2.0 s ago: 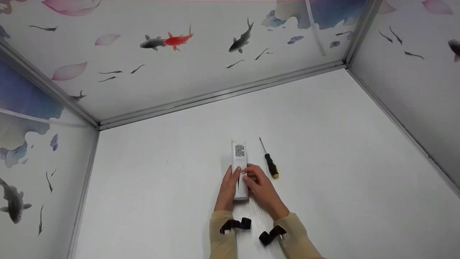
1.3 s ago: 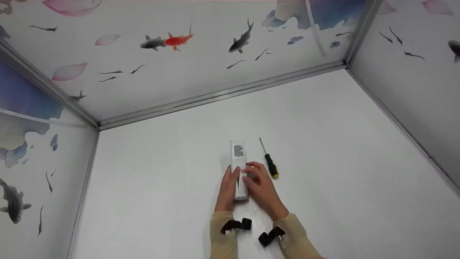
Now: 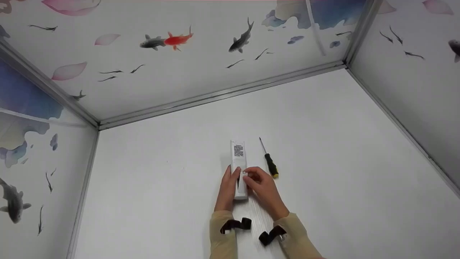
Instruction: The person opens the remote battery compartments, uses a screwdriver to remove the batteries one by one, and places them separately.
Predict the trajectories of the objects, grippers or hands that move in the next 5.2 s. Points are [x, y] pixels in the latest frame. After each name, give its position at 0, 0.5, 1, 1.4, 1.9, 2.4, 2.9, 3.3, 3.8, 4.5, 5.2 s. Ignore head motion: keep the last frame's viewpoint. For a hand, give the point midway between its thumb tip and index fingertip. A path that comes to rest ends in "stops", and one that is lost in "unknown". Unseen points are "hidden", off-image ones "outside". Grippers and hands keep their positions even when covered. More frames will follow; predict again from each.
white battery cover: [242, 182] [243, 181] [243, 181] [243, 181] [246, 178] [248, 177] [251, 175] stops
right hand: [247, 175] [248, 174] [248, 174] [249, 173] [253, 170] [256, 169] [259, 167] [260, 166] [260, 166] [263, 166] [256, 170]

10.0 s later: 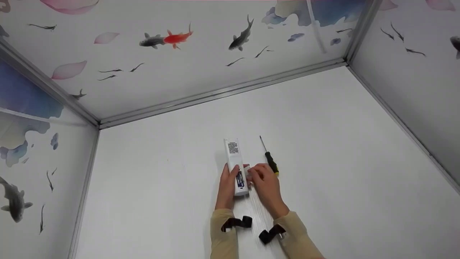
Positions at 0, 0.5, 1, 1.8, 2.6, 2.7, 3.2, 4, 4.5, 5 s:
right hand: [253, 171] [253, 171] [253, 170] [252, 171] [251, 173] [251, 173] [252, 173] [259, 168] [271, 160] [272, 161]

